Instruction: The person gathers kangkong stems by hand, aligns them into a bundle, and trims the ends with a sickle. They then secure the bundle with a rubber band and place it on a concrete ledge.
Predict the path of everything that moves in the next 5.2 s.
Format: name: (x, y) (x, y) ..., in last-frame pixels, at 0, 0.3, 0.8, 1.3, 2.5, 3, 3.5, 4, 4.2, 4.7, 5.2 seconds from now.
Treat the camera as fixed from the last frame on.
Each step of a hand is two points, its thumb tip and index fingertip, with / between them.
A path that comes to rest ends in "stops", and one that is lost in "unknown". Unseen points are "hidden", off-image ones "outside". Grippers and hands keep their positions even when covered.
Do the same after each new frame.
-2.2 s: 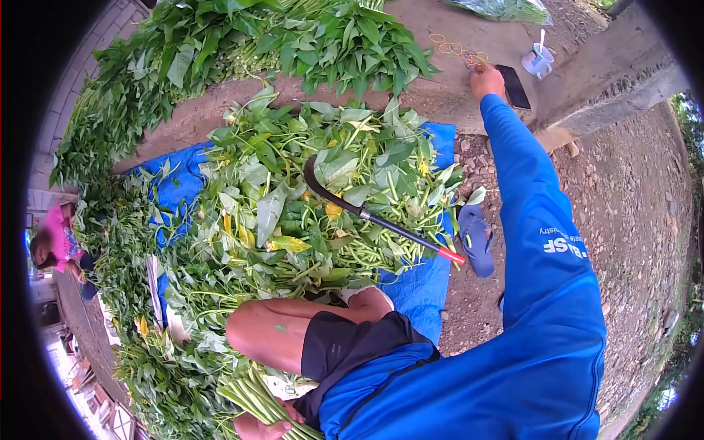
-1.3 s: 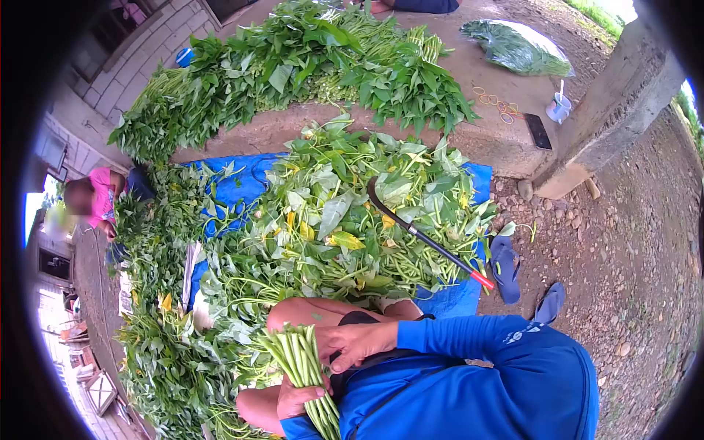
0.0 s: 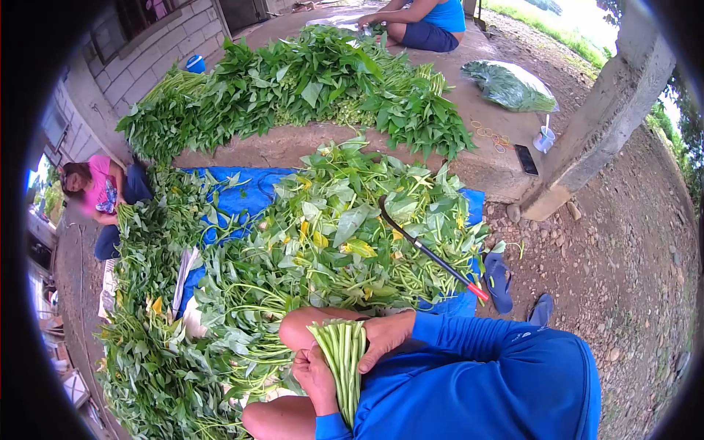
bundle of green kangkong stems: (344, 374) (348, 367) (338, 383) (329, 390) (345, 394) (344, 388) (343, 383) (338, 385) (303, 409) (289, 433) (288, 430)
orange rubber band: hidden (351, 308) (340, 377) (323, 385) hidden (341, 372) (342, 370) (337, 370) (298, 393) (286, 420) (284, 426)
left hand: (313, 343)/(318, 361) (315, 336)/(326, 356) (336, 364)/(331, 378) (309, 380)/(305, 371) (336, 383)/(327, 374) (358, 385)/(336, 377) (361, 383)/(333, 378) (356, 383)/(332, 373) (308, 405)/(309, 382) (288, 436)/(292, 401) outside/(267, 397)
right hand: (361, 367)/(345, 351) (378, 306)/(357, 306) (351, 385)/(330, 387) (357, 370)/(325, 368) (332, 350)/(324, 359) (346, 346)/(338, 339) (352, 341)/(349, 334) (318, 329)/(309, 319) (311, 345)/(296, 322) (263, 400)/(234, 348) (244, 419)/(218, 382)

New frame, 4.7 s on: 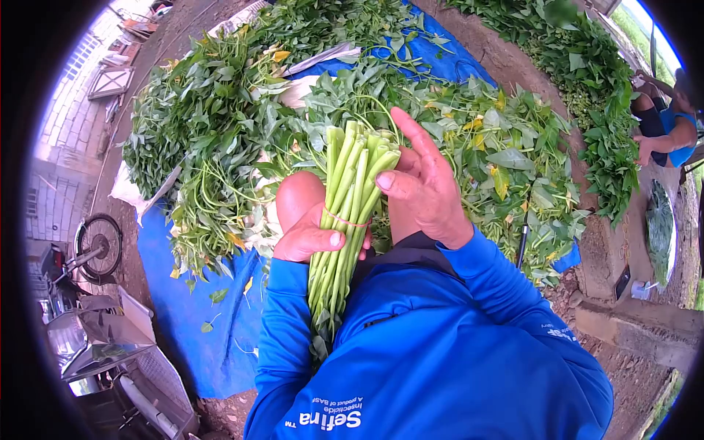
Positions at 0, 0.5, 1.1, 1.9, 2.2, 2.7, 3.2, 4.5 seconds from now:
bundle of green kangkong stems: (341, 236) (346, 233) (119, 117) hidden hidden hidden (320, 60) (396, 34)
orange rubber band: (349, 222) (336, 226) hidden hidden hidden hidden outside outside
left hand: (339, 238)/(370, 213) (338, 252)/(345, 187) unknown
right hand: (385, 179)/(395, 117) (345, 171)/(347, 120) (394, 81)/(384, 64) unknown

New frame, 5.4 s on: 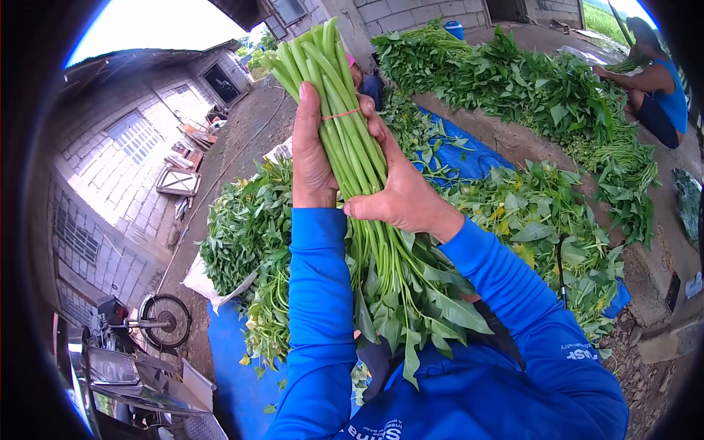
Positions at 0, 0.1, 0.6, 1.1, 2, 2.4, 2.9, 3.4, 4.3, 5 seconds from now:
bundle of green kangkong stems: (365, 187) (370, 181) (396, 187) (400, 190) (397, 183) (380, 159) (457, 190) (583, 230) (625, 184) (632, 193)
orange rubber band: (340, 114) (348, 109) (368, 130) (372, 138) (376, 127) (419, 132) (473, 143) (610, 178) hidden (653, 177)
left hand: (295, 87)/(357, 72) (298, 83)/(357, 70) (321, 80)/(284, 46) (334, 101)/(314, 67) (326, 97)/(316, 85) (429, 110)/(408, 75) (551, 132)/(540, 116) (449, 220)/(452, 219) (345, 266)/(352, 266) (350, 244)/(357, 249)
right hand: (351, 206)/(368, 119) (359, 201)/(366, 120) (391, 216)/(373, 141) (398, 221)/(376, 145) (387, 206)/(394, 137) (391, 189)/(419, 139) (487, 273)/(498, 175) (587, 233)/(606, 207) (649, 157)/(646, 169) (619, 245)/(618, 244)

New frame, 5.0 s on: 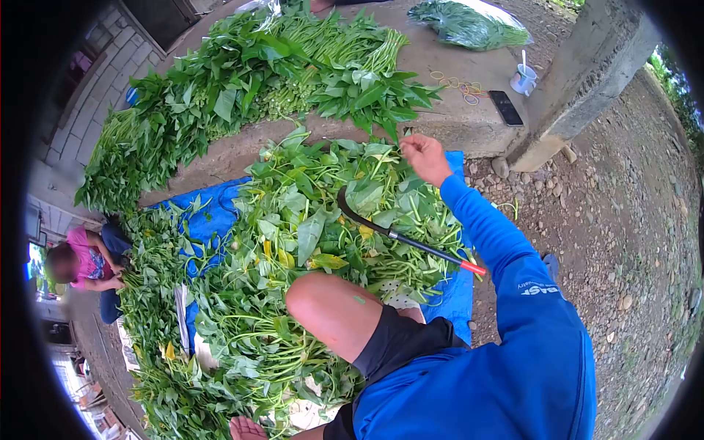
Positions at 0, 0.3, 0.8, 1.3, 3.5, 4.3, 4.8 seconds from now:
bundle of green kangkong stems: (374, 79) (374, 79) (361, 69) (357, 77) stops

